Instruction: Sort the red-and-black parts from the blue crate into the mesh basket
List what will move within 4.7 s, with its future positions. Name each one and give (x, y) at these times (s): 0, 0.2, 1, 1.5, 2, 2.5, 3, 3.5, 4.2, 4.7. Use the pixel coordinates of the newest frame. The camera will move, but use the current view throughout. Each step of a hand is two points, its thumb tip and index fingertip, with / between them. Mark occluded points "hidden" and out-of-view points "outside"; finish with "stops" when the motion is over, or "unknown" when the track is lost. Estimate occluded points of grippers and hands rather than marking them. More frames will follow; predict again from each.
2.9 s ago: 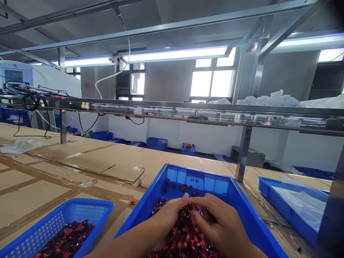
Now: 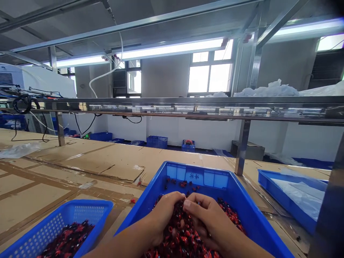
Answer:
handful of red-and-black parts: (178, 214) (177, 209) (182, 214) (179, 212) (177, 212) (178, 212) (174, 207) (177, 209) (178, 218) (178, 226)
left hand: (185, 195)/(188, 208) (182, 192)/(184, 201) (188, 195)/(187, 203) (184, 190)/(192, 206) (185, 193)/(192, 206) (184, 192)/(192, 204) (181, 190)/(184, 197) (183, 191)/(185, 200) (188, 198)/(192, 211) (187, 200)/(191, 210)
right hand: (185, 202)/(186, 213) (175, 237)/(169, 219) (194, 195)/(200, 215) (186, 201)/(184, 204) (189, 211)/(183, 207) (198, 193)/(195, 201) (189, 211)/(181, 202) (190, 211)/(185, 204) (185, 228)/(185, 222) (185, 233)/(183, 226)

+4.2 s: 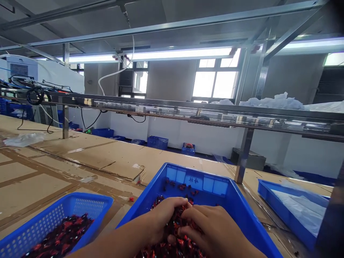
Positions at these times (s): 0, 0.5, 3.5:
handful of red-and-black parts: (177, 219) (177, 227) hidden
right hand: (184, 230)/(184, 223) (184, 235)/(183, 228) outside

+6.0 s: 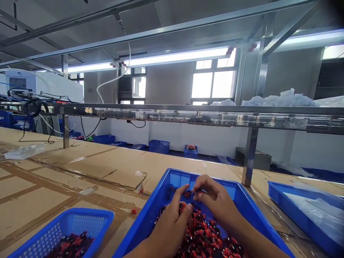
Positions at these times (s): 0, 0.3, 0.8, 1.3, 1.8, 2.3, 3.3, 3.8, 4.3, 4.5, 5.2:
handful of red-and-black parts: hidden hidden hidden (178, 220) (179, 221) (180, 224) (175, 219) (175, 217) (175, 219) (170, 215) (176, 226)
bunch of sorted red-and-black parts: hidden hidden hidden hidden hidden (199, 205) (205, 205) (204, 210) (202, 215) stops
left hand: (190, 203)/(187, 187) (188, 206)/(185, 186) (190, 207)/(188, 200) (183, 208)/(187, 210) (187, 195)/(191, 200) (184, 217)/(191, 207) (180, 207)/(183, 196) (179, 203)/(181, 188) (178, 201)/(181, 191) (174, 195)/(178, 194) (171, 188)/(185, 210)
right hand: (200, 197)/(197, 191) (189, 204)/(187, 205) (193, 205)/(188, 199) (192, 207)/(192, 199) (184, 210)/(183, 207) (193, 195)/(192, 199) (197, 186)/(197, 195) (181, 204)/(183, 215) (184, 207)/(188, 216) (188, 200)/(195, 214) (180, 215)/(180, 216)

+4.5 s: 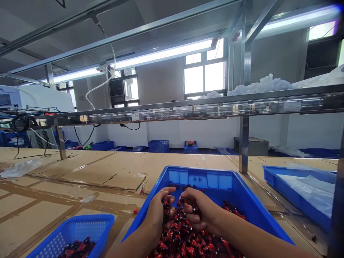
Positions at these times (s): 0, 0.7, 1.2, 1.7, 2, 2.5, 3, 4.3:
handful of red-and-black parts: (167, 210) (173, 220) (173, 218) (172, 218) (173, 218) (174, 222) (174, 223) (166, 212)
bunch of sorted red-and-black parts: (196, 209) (195, 207) (194, 206) (191, 208) (192, 210) (191, 207) (191, 204) (189, 214)
left hand: (169, 191)/(174, 189) (166, 184)/(181, 204) (172, 186)/(183, 201) (175, 187)/(183, 205) (172, 185)/(183, 199) (170, 187)/(179, 197) (170, 184)/(185, 200) (158, 178)/(171, 180)
right hand: (182, 194)/(189, 206) (175, 209)/(176, 210) (183, 193)/(186, 202) (181, 191)/(181, 208) (183, 191)/(181, 206) (179, 216)/(172, 215) (184, 211)/(176, 208) (176, 194)/(176, 208)

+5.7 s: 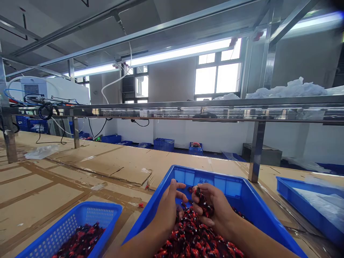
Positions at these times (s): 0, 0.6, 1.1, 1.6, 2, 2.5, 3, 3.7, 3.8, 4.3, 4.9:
handful of red-and-black parts: (178, 214) (177, 218) (177, 213) (177, 217) (177, 223) (179, 218) (179, 217) (179, 217) (179, 217) hidden hidden
bunch of sorted red-and-black parts: (205, 204) (194, 216) (198, 207) (196, 210) (198, 210) (201, 211) (202, 214) (198, 225) (198, 226) (202, 234) (215, 218)
left hand: (174, 178)/(183, 186) (171, 181)/(186, 192) (172, 179)/(188, 194) (170, 183)/(186, 197) (173, 189)/(185, 203) (179, 186)/(187, 207) (177, 184)/(186, 204) (180, 182)/(187, 203) (181, 183)/(188, 203) (183, 187)/(192, 208) (206, 215)/(209, 196)
right hand: (198, 184)/(197, 193) (184, 229)/(177, 223) (183, 209)/(181, 204) (182, 206)/(181, 217) (183, 228)/(181, 229) (190, 191)/(197, 216) (190, 195)/(190, 211) (180, 195)/(183, 223) (180, 196)/(183, 226) (179, 206)/(192, 241) (193, 192)/(201, 220)

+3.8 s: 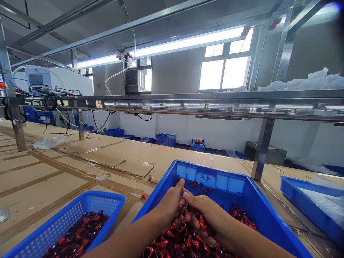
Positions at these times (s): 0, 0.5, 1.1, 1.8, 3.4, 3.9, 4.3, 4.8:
bunch of sorted red-and-black parts: (201, 219) (204, 228) (219, 213) (214, 206) hidden hidden hidden hidden
left hand: (184, 177)/(191, 197) (186, 181)/(194, 201) (210, 210)/(214, 191) (212, 211)/(205, 203) unknown
right hand: (183, 190)/(186, 219) (181, 199)/(195, 234) (197, 186)/(205, 214) (198, 182)/(206, 207) unknown

